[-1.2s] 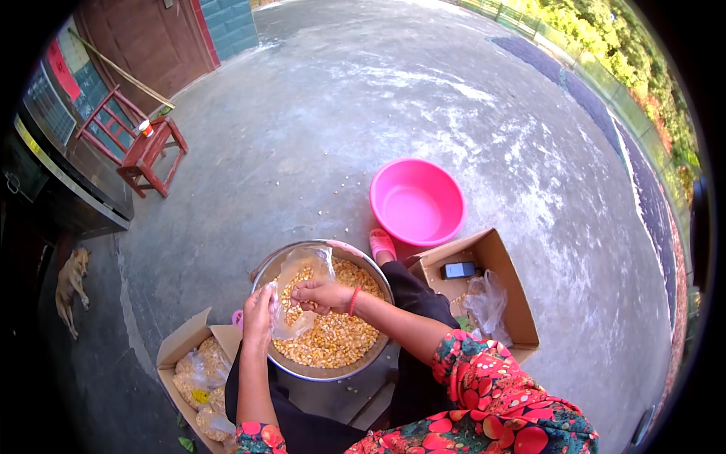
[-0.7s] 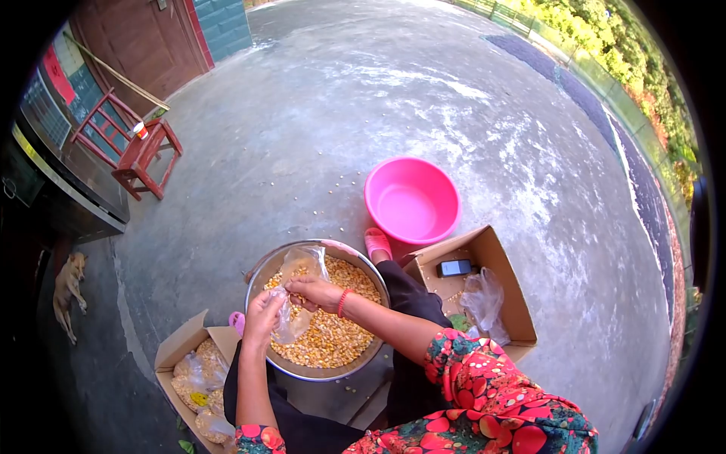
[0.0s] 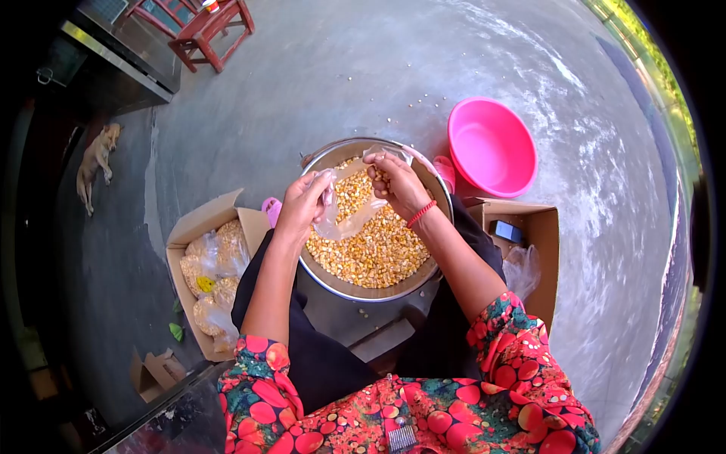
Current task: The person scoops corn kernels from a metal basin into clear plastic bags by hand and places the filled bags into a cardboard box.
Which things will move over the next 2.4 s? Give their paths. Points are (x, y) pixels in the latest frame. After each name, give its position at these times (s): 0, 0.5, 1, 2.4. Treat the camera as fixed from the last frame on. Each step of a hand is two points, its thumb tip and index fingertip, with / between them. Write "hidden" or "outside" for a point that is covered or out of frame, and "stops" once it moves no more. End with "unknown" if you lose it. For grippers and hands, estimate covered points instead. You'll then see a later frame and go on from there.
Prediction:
left hand: (327, 175)/(327, 187) (309, 169)/(316, 175) (320, 192)/(311, 182) (323, 178)/(323, 185)
right hand: (376, 161)/(366, 165) (356, 209)/(352, 201) (371, 206)/(370, 204) (352, 196)/(351, 205)

